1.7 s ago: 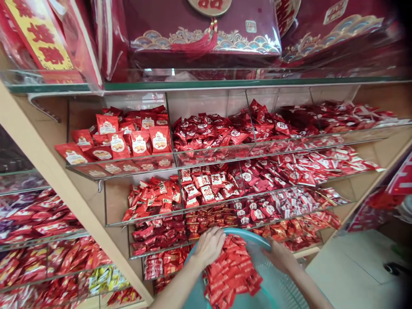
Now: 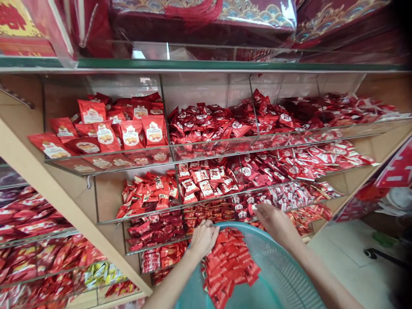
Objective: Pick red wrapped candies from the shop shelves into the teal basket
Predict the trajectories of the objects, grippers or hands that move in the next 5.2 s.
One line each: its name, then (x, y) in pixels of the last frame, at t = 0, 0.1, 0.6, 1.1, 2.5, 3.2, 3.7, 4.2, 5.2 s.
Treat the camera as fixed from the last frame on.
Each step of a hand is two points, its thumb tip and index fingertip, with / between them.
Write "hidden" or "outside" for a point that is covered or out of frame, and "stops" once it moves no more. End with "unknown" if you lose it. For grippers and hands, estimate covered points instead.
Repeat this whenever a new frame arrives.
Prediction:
teal plastic basket: (248, 273) (250, 274) (243, 273) (242, 269) (256, 290) (255, 277) (247, 270) (242, 268) (252, 281)
red candy packet with white label: hidden hidden hidden (236, 177) (218, 287) outside hidden hidden outside
red candy packet with white label: hidden hidden hidden hidden hidden hidden hidden (221, 182) (224, 223)
left hand: (218, 227)/(217, 235) (217, 228)/(217, 233) (205, 238)/(216, 232) (192, 256)/(190, 247) (194, 264)/(202, 251) stops
right hand: (256, 211)/(254, 209) (251, 199)/(249, 197) (236, 184)/(238, 185) (240, 182)/(239, 183) (225, 286)/(223, 281) outside/(226, 308) (228, 205)/(227, 210) (218, 178)/(226, 181) (237, 225)/(243, 232)

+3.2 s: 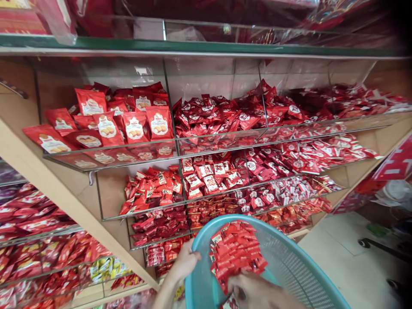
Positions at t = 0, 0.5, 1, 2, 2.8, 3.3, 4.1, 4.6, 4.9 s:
teal plastic basket: (261, 270) (253, 263) (248, 261) (259, 273) (263, 268) (259, 264) (258, 261) stops
red candy packet with white label: hidden hidden (226, 176) (232, 217) (223, 300) (220, 292) hidden hidden hidden
right hand: (243, 303)/(233, 300) (234, 199)/(233, 204) (223, 173)/(231, 175) (245, 219)/(252, 226) (233, 305)/(239, 307) (229, 247)/(239, 257) (222, 179)/(224, 183) (227, 168)/(228, 171) (234, 167)/(236, 171)

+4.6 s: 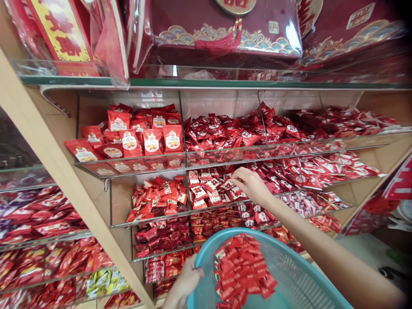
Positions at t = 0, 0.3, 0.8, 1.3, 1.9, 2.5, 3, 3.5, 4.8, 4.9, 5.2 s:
teal plastic basket: (263, 276) (262, 277) (265, 286) (268, 288) (273, 295) (272, 298) (277, 304) (277, 307) (278, 307) (278, 307) (276, 304)
red candy packet with white label: (228, 185) (234, 184) (243, 252) (227, 306) (224, 304) outside outside outside outside stops
right hand: (231, 180)/(232, 182) (238, 179)/(240, 183) (250, 243)/(255, 250) outside (235, 299)/(240, 298) outside outside outside (225, 308)/(230, 308) (227, 308)/outside outside

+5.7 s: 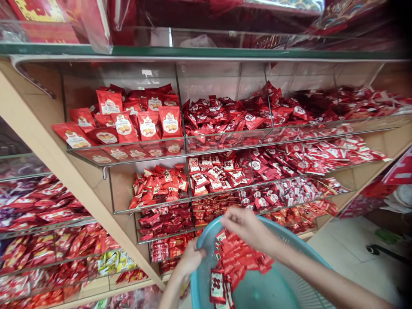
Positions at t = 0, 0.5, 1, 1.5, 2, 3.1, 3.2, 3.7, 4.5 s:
teal plastic basket: (264, 268) (255, 261) (256, 264) (267, 278) (275, 281) (274, 278) (273, 276) (260, 269) (262, 272)
red candy packet with white label: hidden (214, 175) (217, 183) (233, 196) (224, 274) (215, 280) stops
right hand: (221, 222)/(227, 229) (220, 171)/(221, 175) (222, 170)/(222, 175) (243, 193)/(246, 200) (228, 264)/(233, 271) unknown

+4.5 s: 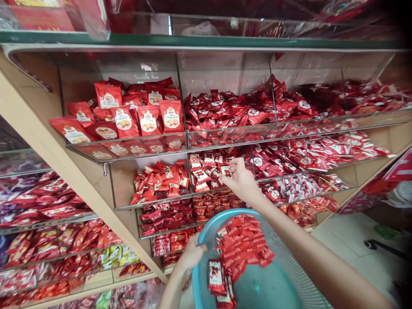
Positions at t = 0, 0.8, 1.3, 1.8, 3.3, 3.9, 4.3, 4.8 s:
teal plastic basket: (263, 266) (273, 273) (270, 267) (259, 263) (275, 280) (271, 270) (265, 267) (264, 265)
red candy packet with white label: (226, 172) (214, 259) stops
red candy packet with white label: hidden hidden hidden (222, 173) (247, 285) stops
right hand: (223, 176)/(229, 165) (223, 262)/(203, 252) (227, 258)/(207, 247) (221, 171)/(219, 172) (257, 278)/(259, 282) (252, 261)/(258, 271) (232, 179)/(229, 177) (227, 178)/(227, 178)

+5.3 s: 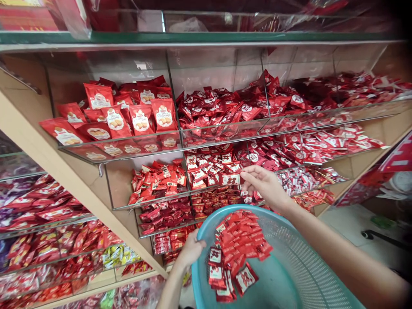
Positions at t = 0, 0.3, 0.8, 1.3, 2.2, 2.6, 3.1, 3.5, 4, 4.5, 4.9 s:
teal plastic basket: (267, 264) (268, 269) (267, 266) (264, 260) (258, 258) (259, 260) (268, 268) (270, 269) (268, 264) (259, 258) (253, 255)
red candy packet with white label: (231, 179) (249, 250) (260, 264) (261, 268) stops
red candy packet with white label: hidden hidden hidden hidden (200, 177) (208, 172) (230, 210) (248, 273) (240, 267) stops
right hand: (241, 175)/(241, 176) (249, 236)/(254, 240) (261, 254)/(266, 257) (259, 242)/(268, 248) (203, 176)/(206, 182) (212, 171)/(213, 174) (242, 206)/(246, 210) (250, 262)/(252, 260) (247, 256)/(251, 256) (212, 178)/(216, 183) (204, 164)/(208, 171)

